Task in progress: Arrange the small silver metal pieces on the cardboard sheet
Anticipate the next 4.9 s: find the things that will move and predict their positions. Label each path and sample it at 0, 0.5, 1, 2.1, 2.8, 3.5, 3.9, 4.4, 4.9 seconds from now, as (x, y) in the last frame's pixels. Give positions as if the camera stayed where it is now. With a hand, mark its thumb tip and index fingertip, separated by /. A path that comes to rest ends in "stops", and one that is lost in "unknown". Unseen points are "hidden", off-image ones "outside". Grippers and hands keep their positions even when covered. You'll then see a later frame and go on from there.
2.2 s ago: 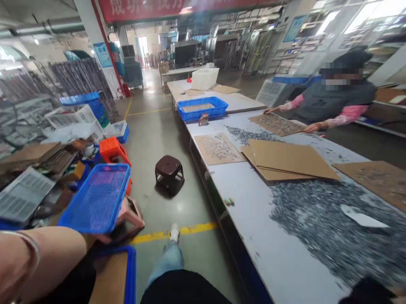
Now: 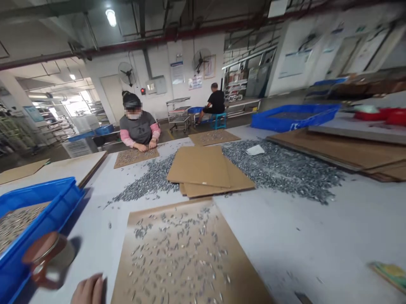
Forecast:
small silver metal pieces: (178, 258) (178, 258) (178, 258) (186, 261) (185, 259) (185, 258) (183, 259) stops

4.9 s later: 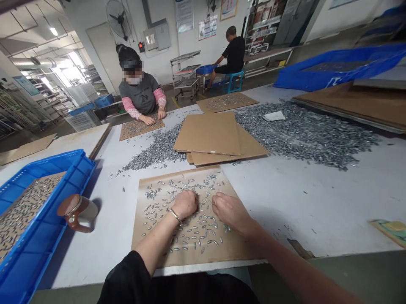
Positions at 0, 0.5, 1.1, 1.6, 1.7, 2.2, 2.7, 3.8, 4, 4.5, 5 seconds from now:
left hand: (194, 201)/(195, 205) (197, 199)/(198, 204) (211, 208)/(211, 211) (190, 206)/(192, 213) (187, 210)/(188, 216) (189, 215)/(191, 222) (190, 218)/(191, 227) (189, 221)/(191, 230) (188, 221)/(190, 230) (206, 238)/(209, 246) (202, 229)/(205, 237)
right hand: (216, 203)/(215, 209) (219, 217)/(221, 224) (239, 222)/(240, 227) (221, 217)/(221, 225) (217, 215)/(217, 221) (219, 223)/(221, 229) (228, 228)/(228, 233) (221, 232)/(224, 241) (228, 225)/(230, 234) (220, 240)/(222, 250) (233, 212)/(231, 218)

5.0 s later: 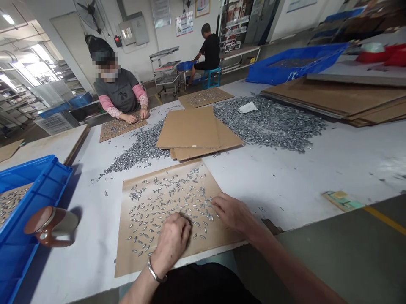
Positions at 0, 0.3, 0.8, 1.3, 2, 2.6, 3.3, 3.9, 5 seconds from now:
left hand: (188, 225)/(191, 232) (176, 220)/(178, 227) (179, 225)/(181, 232) (172, 222)/(174, 229) (193, 202)/(195, 207) (197, 200)/(198, 204) (199, 199)/(201, 203) (205, 215)/(206, 219) (192, 227)/(196, 232)
right hand: (216, 204)/(215, 210) (213, 210)/(215, 217) (204, 216)/(205, 223) (214, 216)/(215, 223) (211, 201)/(210, 205) (208, 203)/(209, 207) (214, 204)/(215, 211) (223, 222)/(221, 229) (218, 218)/(218, 223)

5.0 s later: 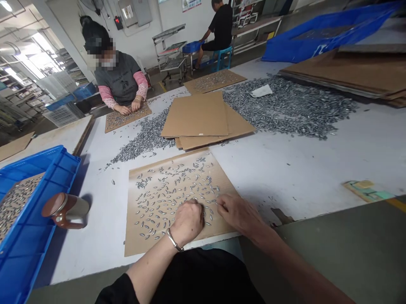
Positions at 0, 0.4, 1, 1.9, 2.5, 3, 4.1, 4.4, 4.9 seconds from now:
left hand: (197, 214)/(200, 219) (182, 205)/(184, 213) (164, 215)/(167, 221) (192, 232)/(196, 236) (192, 227)/(195, 229) (190, 217)/(193, 223) (185, 204)/(185, 208) (185, 212)/(185, 214) (183, 217)/(185, 217)
right hand: (223, 206)/(223, 211) (227, 219)/(227, 227) (228, 216)/(228, 224) (219, 222)/(217, 226) (211, 222)/(210, 228) (205, 211)/(206, 219) (225, 208)/(226, 216) (216, 206)/(215, 212) (227, 201)/(227, 207)

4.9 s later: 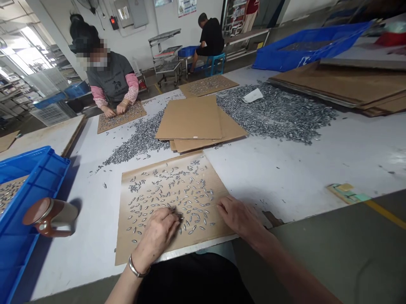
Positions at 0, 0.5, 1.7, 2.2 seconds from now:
left hand: (177, 222)/(179, 222) (177, 222)/(179, 224) (198, 194)/(198, 196) (195, 189)/(195, 194)
right hand: (220, 205)/(221, 211) (217, 215)/(218, 223) (219, 193)/(218, 195) (222, 200)/(223, 203)

